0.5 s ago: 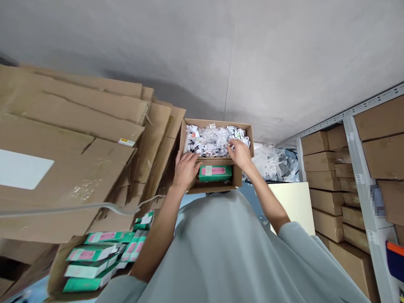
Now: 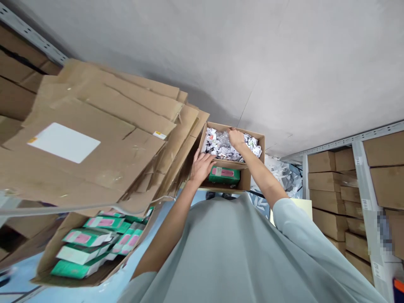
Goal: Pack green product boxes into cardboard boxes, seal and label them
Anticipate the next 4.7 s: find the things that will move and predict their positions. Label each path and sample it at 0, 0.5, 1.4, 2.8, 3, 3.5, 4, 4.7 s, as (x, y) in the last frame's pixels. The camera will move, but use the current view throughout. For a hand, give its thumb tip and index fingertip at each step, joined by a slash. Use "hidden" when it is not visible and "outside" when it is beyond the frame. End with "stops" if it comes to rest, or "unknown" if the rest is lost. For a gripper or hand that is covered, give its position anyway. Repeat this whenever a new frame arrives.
small open cardboard box with green product: (223, 176) (224, 176) (227, 178) (223, 179) (222, 179) (222, 179) (223, 177) (250, 204)
clear bubble wrap piece: (227, 140) (237, 137) (232, 169) (220, 176) (218, 176) (220, 177) (219, 178) (244, 202)
left hand: (216, 162)/(218, 158) (216, 162)/(219, 158) (218, 170)/(221, 153) (212, 180)/(210, 171) (208, 180)/(209, 171) (201, 180)/(203, 169) (198, 178)/(195, 169) (231, 191)/(233, 183)
right hand: (233, 135)/(228, 133) (245, 138)/(244, 138) (245, 171)/(243, 169) (230, 180)/(228, 171) (228, 177)/(223, 173) (237, 176)/(234, 173) (249, 184)/(249, 185) (269, 228)/(266, 230)

